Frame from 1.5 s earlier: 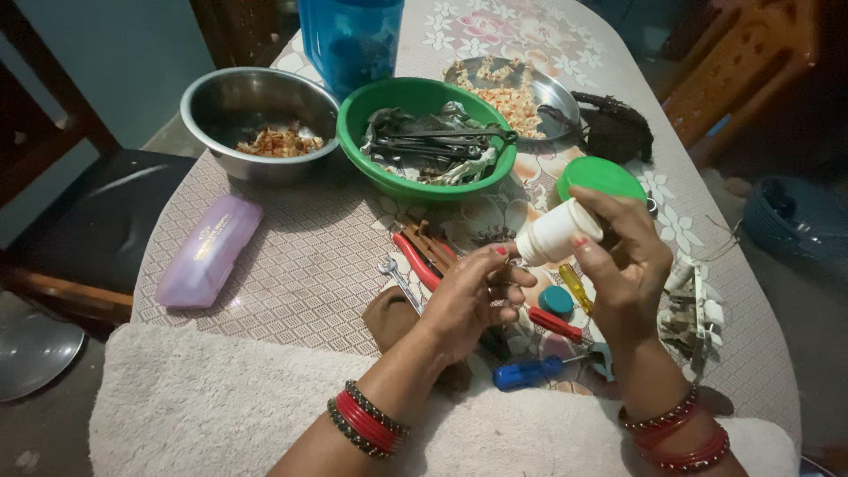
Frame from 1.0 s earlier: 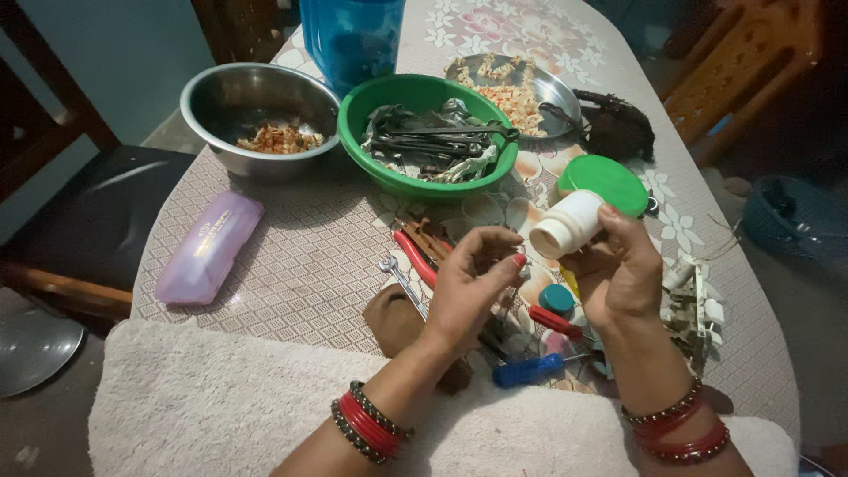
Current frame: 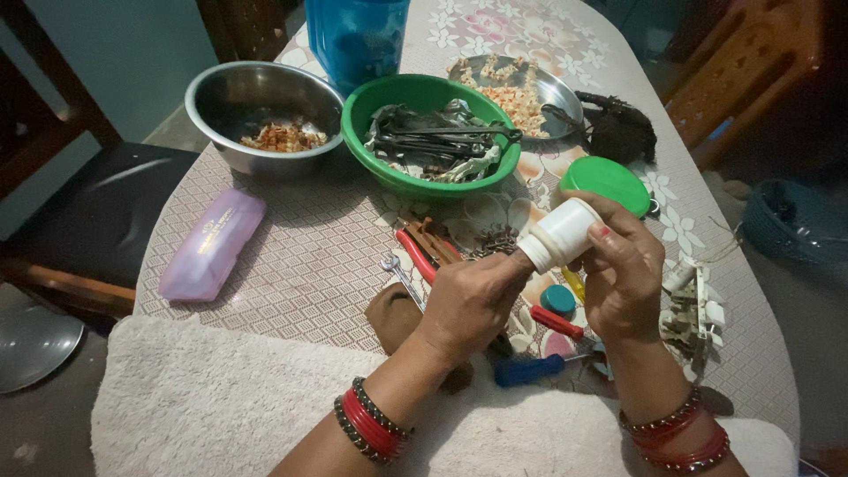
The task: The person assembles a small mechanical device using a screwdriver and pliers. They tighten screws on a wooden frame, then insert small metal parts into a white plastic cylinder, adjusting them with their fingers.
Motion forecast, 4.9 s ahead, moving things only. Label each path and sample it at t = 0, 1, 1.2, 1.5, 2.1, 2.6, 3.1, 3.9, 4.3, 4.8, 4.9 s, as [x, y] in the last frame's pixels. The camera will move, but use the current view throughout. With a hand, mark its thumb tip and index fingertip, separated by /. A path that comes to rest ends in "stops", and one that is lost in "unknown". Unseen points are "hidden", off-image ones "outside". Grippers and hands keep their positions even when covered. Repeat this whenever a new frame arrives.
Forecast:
small white plastic bottle: [560, 235] [556, 234] [556, 233] [562, 237] [549, 222] [531, 223] [535, 247] [533, 232] [541, 236] [550, 225] [546, 229]
left hand: [527, 276]/[535, 261] [524, 273]/[540, 256] [523, 261]/[541, 248] [529, 277]/[551, 266] [500, 242]/[513, 227] [505, 240]/[496, 197] [539, 277]/[535, 226] [538, 272]/[522, 208] [537, 269]/[512, 200] [520, 252]/[506, 207] [509, 243]/[508, 213]
right hand: [602, 228]/[575, 195] [594, 227]/[571, 201] [593, 229]/[573, 202] [599, 222]/[567, 209] [577, 217]/[575, 193] [540, 259]/[565, 211] [530, 280]/[542, 221] [531, 265]/[549, 215] [521, 263]/[548, 218] [522, 252]/[564, 196] [517, 255]/[554, 197]

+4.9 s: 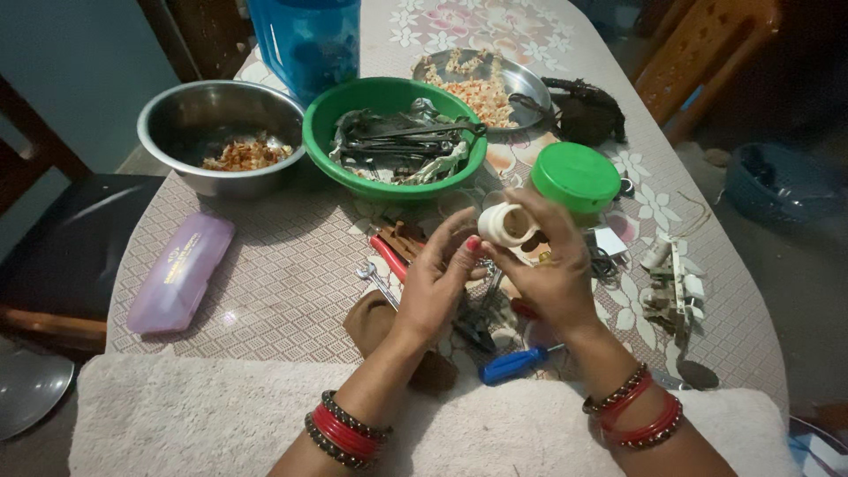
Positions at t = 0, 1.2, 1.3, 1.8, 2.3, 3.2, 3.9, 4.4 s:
small white plastic bottle: [506, 224] [452, 235] [452, 236] [460, 234] [460, 250] [483, 257] stops
left hand: [474, 241]/[473, 211] [472, 236]/[437, 200] [464, 234]/[434, 209] [475, 236]/[448, 206] [471, 234]/[449, 238] [485, 245]/[472, 238] [493, 251]/[475, 216] [499, 257]/[477, 217]
right hand: [482, 252]/[509, 192] [491, 240]/[465, 238] [493, 244]/[463, 241] [479, 247]/[460, 231] [470, 262]/[467, 253] [486, 247]/[485, 241] [480, 261]/[476, 241] [477, 273]/[495, 229]

